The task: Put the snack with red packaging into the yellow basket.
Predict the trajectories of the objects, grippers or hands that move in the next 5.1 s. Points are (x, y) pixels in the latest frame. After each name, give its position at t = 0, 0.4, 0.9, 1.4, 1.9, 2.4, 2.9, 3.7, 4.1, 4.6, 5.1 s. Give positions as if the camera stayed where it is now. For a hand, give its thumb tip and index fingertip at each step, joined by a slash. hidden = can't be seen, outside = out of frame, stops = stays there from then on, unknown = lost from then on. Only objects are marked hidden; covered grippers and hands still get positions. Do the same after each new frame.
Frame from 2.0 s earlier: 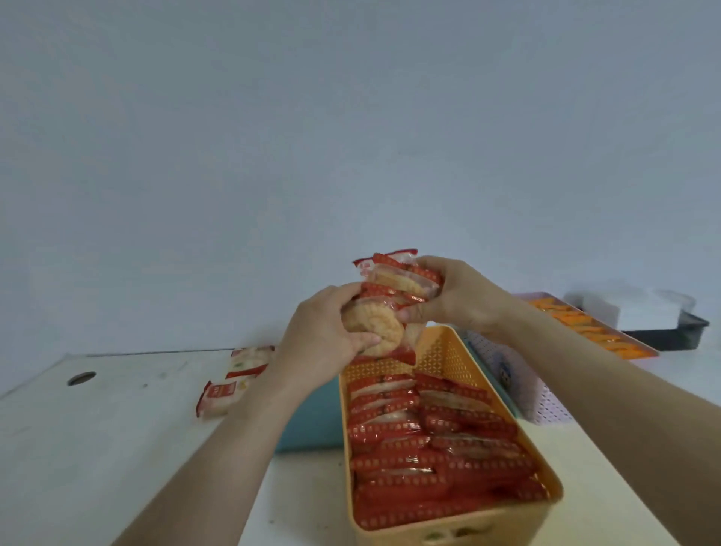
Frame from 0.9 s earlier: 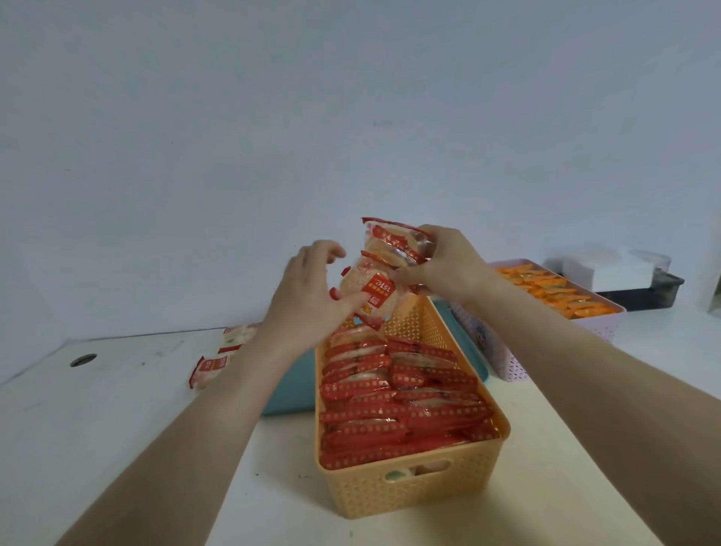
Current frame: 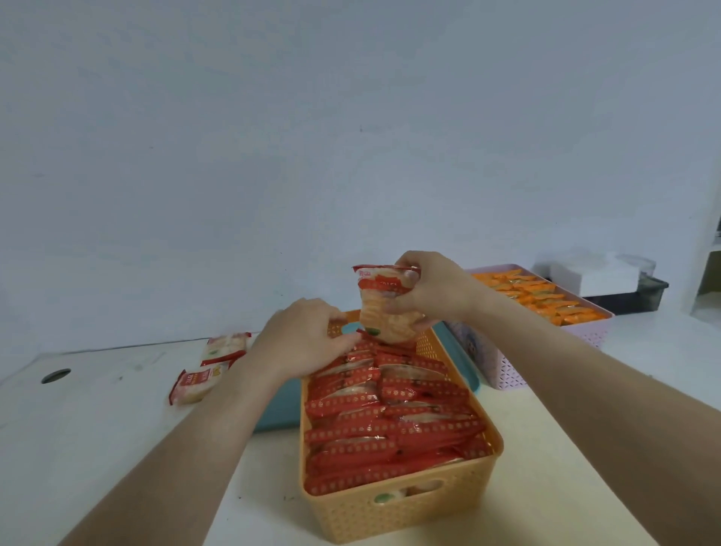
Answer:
red-wrapped snack packet: (345, 321) (353, 338) (347, 334) hidden hidden hidden hidden hidden hidden hidden hidden
red-wrapped snack packet: (389, 304) (397, 322) (384, 336) hidden hidden hidden hidden hidden hidden hidden hidden
red-wrapped snack packet: (198, 384) (198, 384) (198, 384) (198, 384) (216, 374) (184, 369) (163, 306) (340, 313) (345, 321) (351, 331) (335, 337)
red-wrapped snack packet: (226, 348) (226, 348) (226, 348) (226, 348) (226, 348) (217, 349) (214, 318) (382, 302) (374, 316) (380, 329) (393, 328)
left hand: (363, 333)/(351, 324) (346, 342)/(356, 337) (362, 343)/(359, 323) (319, 318)/(332, 308) (229, 369)/(203, 362) (186, 369)/(180, 344) (162, 311)/(136, 274) (334, 309)/(350, 288) (347, 323)/(358, 326) (344, 315)/(359, 316) (343, 395)/(328, 338)
right hand: (383, 308)/(389, 278) (407, 327)/(386, 290) (386, 337)/(397, 335) (384, 336)/(375, 310) (230, 352)/(227, 348) (211, 375)/(205, 356) (206, 302)/(210, 292) (385, 275)/(371, 274) (381, 301)/(367, 297) (386, 307)/(374, 309) (410, 358)/(401, 335)

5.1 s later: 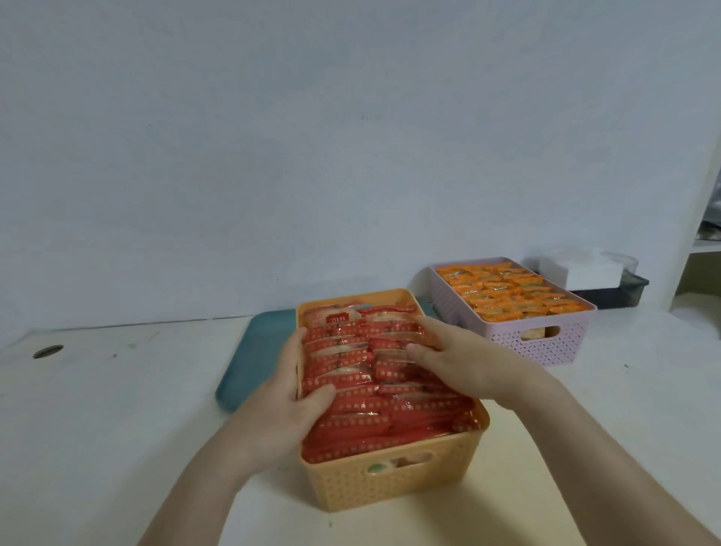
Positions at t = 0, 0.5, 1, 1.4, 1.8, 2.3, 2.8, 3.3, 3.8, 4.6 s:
red-wrapped snack packet: hidden hidden (347, 370) (360, 370) (405, 306) (361, 267) (356, 291) (345, 324) hidden hidden
yellow perforated basket: (381, 403) (340, 379) (281, 327) (278, 330) (315, 338) (324, 406) (324, 406) (324, 406) (324, 406) (326, 374)
left hand: (339, 372)/(326, 318) (270, 382)/(282, 348) (225, 314)/(232, 299) (216, 322)/(226, 305) (240, 317)/(265, 307) (225, 299)/(253, 299) (337, 314)/(346, 312) (313, 304)/(324, 304) (306, 306)/(308, 304) (255, 383)/(283, 361)
right hand: (403, 340)/(395, 318) (404, 341)/(388, 365) (329, 305)/(302, 296) (336, 346)/(355, 317) (401, 302)/(415, 272) (358, 261)/(371, 240) (352, 283)/(355, 274) (346, 316)/(349, 320) (344, 307)/(337, 304) (350, 342)/(350, 358)

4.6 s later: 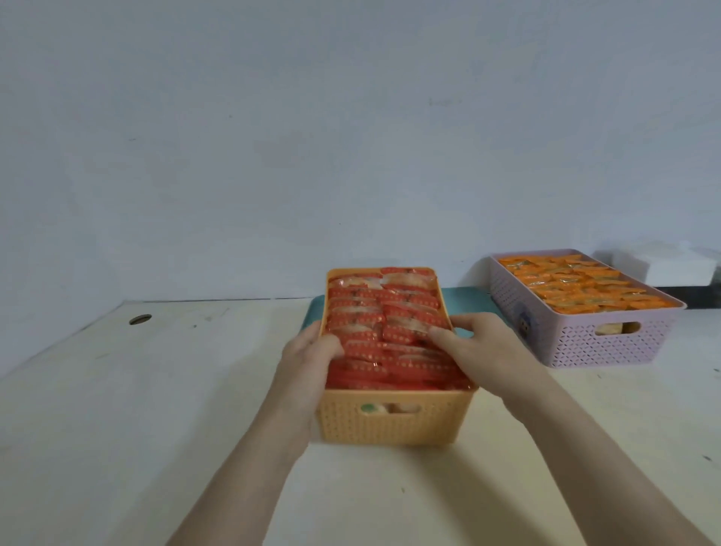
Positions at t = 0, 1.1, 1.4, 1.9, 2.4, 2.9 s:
yellow perforated basket: (390, 355) (325, 315) stops
purple basket of orange snacks: (581, 306) (581, 306) (581, 306) (601, 282) (471, 303) (460, 307)
left hand: (337, 355)/(361, 337) (403, 284)/(428, 283) (539, 297)/(556, 311) (559, 278)/(562, 302) (429, 277)/(431, 307) (433, 314)/(422, 299)
right hand: (424, 323)/(422, 339) (530, 265)/(516, 261) (654, 278)/(666, 262) (701, 284)/(674, 298) (540, 290)/(527, 313) (533, 296)/(521, 317)

